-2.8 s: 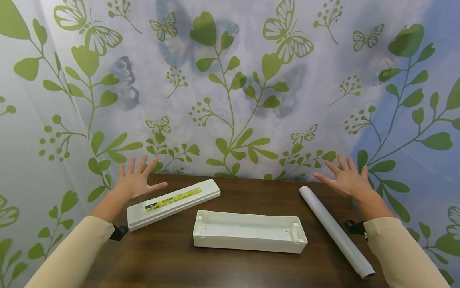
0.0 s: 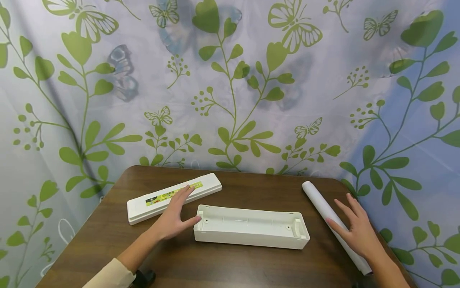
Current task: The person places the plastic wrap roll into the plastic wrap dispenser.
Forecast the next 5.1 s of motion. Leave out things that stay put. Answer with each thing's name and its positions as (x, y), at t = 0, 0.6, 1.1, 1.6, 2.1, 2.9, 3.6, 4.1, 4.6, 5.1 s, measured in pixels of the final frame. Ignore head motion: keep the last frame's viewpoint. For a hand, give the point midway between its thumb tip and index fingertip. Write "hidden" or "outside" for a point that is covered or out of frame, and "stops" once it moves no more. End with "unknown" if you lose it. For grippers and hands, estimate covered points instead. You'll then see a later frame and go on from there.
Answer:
left hand: (201, 203) (204, 211) (206, 215) (207, 216) (208, 217) stops
right hand: (337, 211) (342, 219) (346, 226) (348, 229) (348, 232) (346, 232) (345, 231) (344, 231) (342, 229) (340, 225)

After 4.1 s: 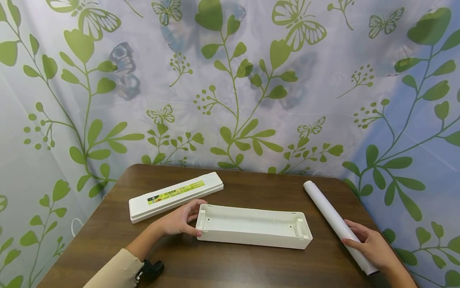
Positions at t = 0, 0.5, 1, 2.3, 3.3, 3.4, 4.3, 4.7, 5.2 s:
white plastic wrap roll: (339, 226) (337, 223) (334, 219) (327, 212) (319, 208) (316, 208) (303, 205) (294, 204) (285, 202)
right hand: (347, 231) (344, 229) (343, 226) (338, 219) (330, 215) (328, 215) (317, 213) (309, 212) (302, 209)

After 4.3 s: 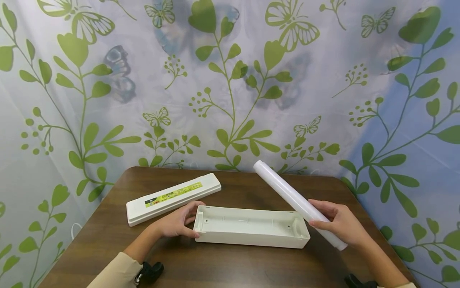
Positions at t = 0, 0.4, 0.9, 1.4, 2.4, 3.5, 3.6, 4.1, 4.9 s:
white plastic wrap roll: (300, 205) (291, 204) (281, 202) (272, 201) (260, 211) (255, 219) (254, 220) (252, 223) (251, 223)
right hand: (313, 212) (305, 212) (298, 209) (290, 209) (281, 215) (275, 222) (275, 223) (273, 224) (272, 225)

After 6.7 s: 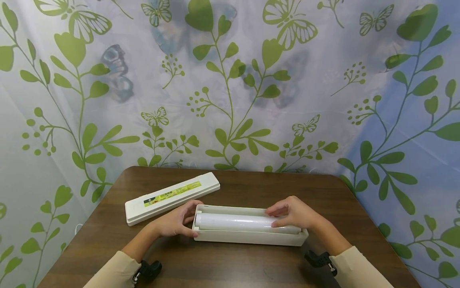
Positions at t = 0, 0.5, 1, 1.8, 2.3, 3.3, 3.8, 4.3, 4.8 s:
right hand: (272, 220) (276, 215) (285, 210) (300, 209) (306, 211) (305, 221) (306, 223) (304, 225) (302, 225)

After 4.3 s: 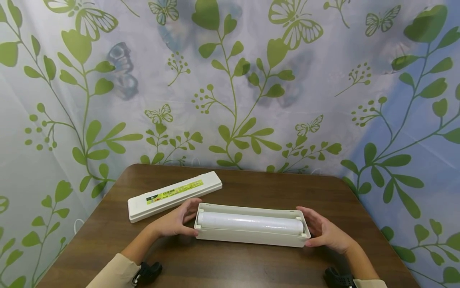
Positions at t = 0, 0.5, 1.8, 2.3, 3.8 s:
left hand: (202, 216) (195, 214) (161, 202) (144, 199) (144, 204)

